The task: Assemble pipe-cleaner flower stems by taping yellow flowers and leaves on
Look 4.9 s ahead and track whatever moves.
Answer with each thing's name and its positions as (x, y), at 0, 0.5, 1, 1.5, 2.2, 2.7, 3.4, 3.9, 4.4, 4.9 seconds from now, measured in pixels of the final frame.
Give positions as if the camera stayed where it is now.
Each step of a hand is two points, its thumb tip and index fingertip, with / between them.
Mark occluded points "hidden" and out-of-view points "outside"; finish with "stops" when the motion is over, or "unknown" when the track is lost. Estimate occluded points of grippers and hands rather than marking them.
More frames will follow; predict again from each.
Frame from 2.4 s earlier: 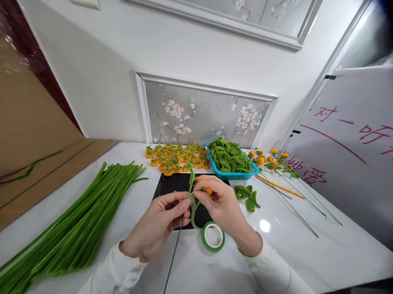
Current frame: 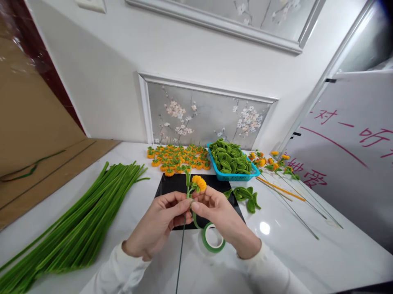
green wire stem with yellow flower: (189, 196) (191, 197) (195, 198) (196, 195) (197, 195) (195, 196) (201, 192) (202, 193) (200, 190) (201, 190)
left hand: (193, 199)/(191, 208) (198, 202)/(193, 211) (200, 205)/(197, 215) (195, 207)/(199, 205) (198, 203)/(195, 222) (198, 201)/(196, 220) (202, 202)/(201, 223) (202, 202)/(202, 224) (204, 202)/(201, 218) (199, 195)/(193, 189)
right hand: (192, 204)/(194, 199) (194, 200)/(196, 203) (195, 200)/(197, 207) (195, 194)/(195, 198) (197, 197)/(197, 204) (197, 196)/(197, 204) (200, 193)/(201, 200) (202, 192)/(204, 202) (202, 190)/(196, 194) (204, 191)/(200, 201)

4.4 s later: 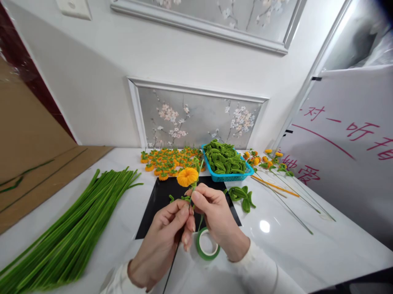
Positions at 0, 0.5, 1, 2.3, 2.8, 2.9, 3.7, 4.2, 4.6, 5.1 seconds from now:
green wire stem with yellow flower: (190, 194) (191, 194) (187, 195) (184, 198) (181, 199) (177, 200) (180, 202) (181, 202) (171, 202) (173, 201)
roll of green floral tape: (208, 244) (209, 243) (208, 245) (202, 250) (202, 250) (202, 250) (202, 250) (202, 250) (202, 250) (188, 249)
left hand: (194, 207)/(191, 222) (189, 199)/(184, 194) (185, 194)/(178, 179) (185, 199)/(182, 211) (181, 204)/(182, 214) (178, 204)/(179, 213) (180, 209)/(181, 217) (185, 211)/(186, 218) (172, 207)/(176, 214) (173, 204)/(177, 210)
right hand: (192, 194)/(186, 198) (193, 195)/(190, 205) (186, 200)/(186, 211) (195, 188)/(190, 177) (188, 204)/(197, 188) (189, 207)/(195, 191) (188, 205)/(195, 177) (191, 208)/(174, 199) (189, 208)/(195, 184) (175, 206)/(175, 200)

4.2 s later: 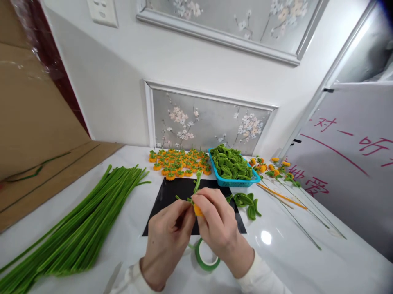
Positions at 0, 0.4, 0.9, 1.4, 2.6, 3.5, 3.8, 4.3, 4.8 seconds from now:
green wire stem with yellow flower: (192, 201) (184, 200) (185, 199) (180, 193) (202, 192) (183, 185) (184, 185) (190, 193) (192, 195)
roll of green floral tape: (208, 254) (208, 254) (195, 248) (205, 243) (228, 250) (264, 241) (252, 246) (248, 252) hidden
left hand: (195, 210)/(196, 217) (184, 206)/(187, 212) (185, 202)/(188, 208) (182, 194)/(179, 212) (203, 200)/(199, 204) (184, 190)/(179, 194) (186, 193)/(180, 197) (192, 196)/(186, 209) (191, 194)/(191, 201)
right hand: (202, 208)/(188, 197) (200, 208)/(209, 184) (188, 204)/(187, 199) (196, 205)/(195, 207) (252, 253)/(236, 239) (274, 235)/(268, 245) (256, 228)/(250, 234) (197, 195)/(198, 197) (193, 197)/(194, 203)

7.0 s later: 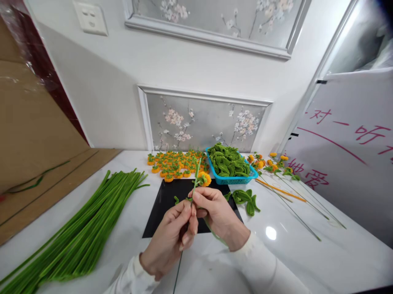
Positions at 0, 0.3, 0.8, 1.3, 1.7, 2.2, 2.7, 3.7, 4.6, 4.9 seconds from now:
green wire stem with yellow flower: (193, 192) (193, 192) (186, 193) (185, 194) (190, 192) (191, 194) (187, 194) (183, 202) (170, 200) (167, 200)
left hand: (195, 202)/(195, 216) (195, 199)/(196, 212) (190, 201)/(191, 193) (185, 198)/(186, 192) (190, 200)/(187, 199) (190, 200)/(186, 216) (187, 199)/(189, 213) (189, 198)/(189, 205) (176, 199)/(177, 205) (173, 199)/(175, 204)
right hand: (193, 195)/(190, 199) (191, 193)/(191, 201) (186, 200)/(182, 208) (187, 201)/(184, 202) (186, 195)/(187, 206) (192, 191)/(186, 191) (188, 195)/(183, 197) (200, 213)/(203, 228) (190, 153)/(186, 153) (168, 155)/(165, 156)

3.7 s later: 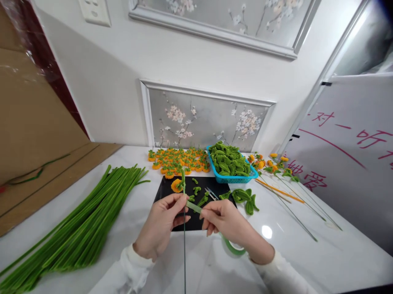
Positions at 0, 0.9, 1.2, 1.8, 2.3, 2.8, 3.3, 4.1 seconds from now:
green wire stem with yellow flower: (184, 198) (171, 197) (168, 196) (167, 201) (169, 201) (167, 197) (176, 196) (182, 201)
yellow pipe-cleaner flower: hidden hidden hidden hidden hidden (169, 140) (192, 172) (188, 178)
left hand: (190, 195)/(189, 202) (177, 196)/(178, 201) (174, 195)/(175, 201) (173, 200)/(175, 206) (173, 201)/(176, 208) (171, 196)/(175, 202) (182, 197)/(183, 198) (187, 202)/(189, 206)
right hand: (200, 210)/(203, 225) (192, 150)/(187, 150) (169, 152)/(166, 153) (159, 167)/(159, 162) (163, 167)/(163, 163) (169, 155)/(169, 158) (182, 188)/(183, 191) (180, 197)/(186, 200)

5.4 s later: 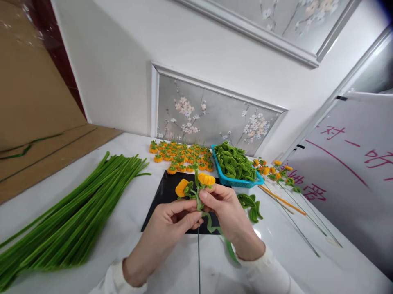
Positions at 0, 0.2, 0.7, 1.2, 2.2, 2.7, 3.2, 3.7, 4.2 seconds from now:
green wire stem with yellow flower: (198, 207) (198, 207) (193, 207) (193, 206) (196, 204) (195, 204) (198, 210) (196, 205) (196, 197)
yellow pipe-cleaner flower: (206, 180) (207, 181) (202, 183) (200, 183) (206, 180) (202, 179) (205, 183) (191, 178) (194, 169)
left hand: (203, 214)/(206, 211) (203, 214)/(207, 205) (202, 209)/(202, 213) (199, 207)/(193, 200) (203, 209)/(202, 218) (202, 208)/(201, 218) (203, 215)/(200, 232) (204, 212)/(201, 225) (201, 205)/(198, 227)
right hand: (199, 193)/(202, 199) (200, 194)/(202, 199) (191, 208)/(194, 208) (197, 203)/(194, 207) (197, 199)/(198, 210) (198, 203)/(196, 208) (197, 209)/(195, 213) (196, 204)/(197, 212) (195, 197)/(196, 206)

